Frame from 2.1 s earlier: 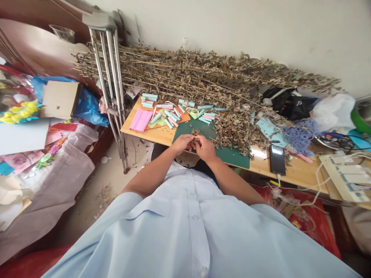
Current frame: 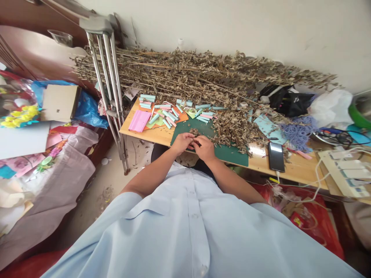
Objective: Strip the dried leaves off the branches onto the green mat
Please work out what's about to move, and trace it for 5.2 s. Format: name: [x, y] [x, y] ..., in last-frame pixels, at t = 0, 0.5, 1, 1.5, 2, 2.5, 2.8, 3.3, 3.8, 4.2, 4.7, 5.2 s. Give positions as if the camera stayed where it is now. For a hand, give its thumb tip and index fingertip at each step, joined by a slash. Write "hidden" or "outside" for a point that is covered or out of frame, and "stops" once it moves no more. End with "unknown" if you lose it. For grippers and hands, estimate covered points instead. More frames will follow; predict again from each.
right hand: [195, 142]/[192, 140] [197, 141]/[194, 141] [197, 140]/[196, 138] [197, 141]/[195, 142] [196, 141]/[197, 139] [197, 140]/[198, 137] [196, 140]/[198, 138] [196, 140]/[198, 137] [197, 139]/[200, 139] [196, 141]/[198, 139] [197, 141]/[199, 141] [197, 138]/[200, 138]

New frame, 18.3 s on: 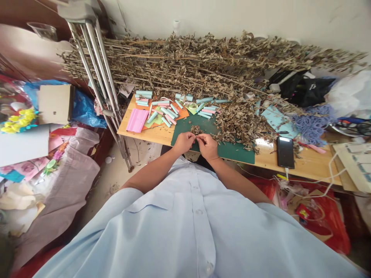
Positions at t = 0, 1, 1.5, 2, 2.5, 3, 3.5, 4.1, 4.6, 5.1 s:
right hand: [198, 139]/[198, 136] [199, 138]/[199, 136] [199, 139]/[200, 138] [200, 137]/[202, 136] [201, 137]/[202, 136] [198, 139]/[198, 136] [201, 138]/[199, 137] [199, 139]/[199, 136] [200, 135]/[201, 133] [198, 131]/[195, 128]

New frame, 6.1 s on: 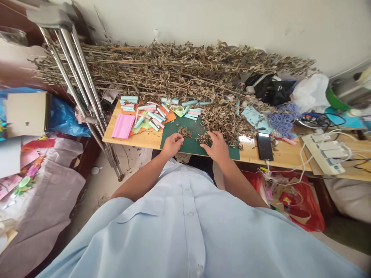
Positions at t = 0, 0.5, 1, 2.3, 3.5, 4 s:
small dried leafy sprig: [203, 139] [203, 138] [206, 135] [193, 138] [185, 144] [187, 142]
left hand: [183, 140]/[183, 141] [184, 140]/[183, 141] [184, 141]/[183, 142] [186, 137]/[189, 136] [185, 137]/[184, 139] [185, 138]/[185, 138]
right hand: [203, 144]/[207, 133] [207, 139]/[207, 139] [213, 134]/[214, 133] [197, 136]/[198, 134] [189, 146]/[186, 145] [192, 141]/[191, 143]

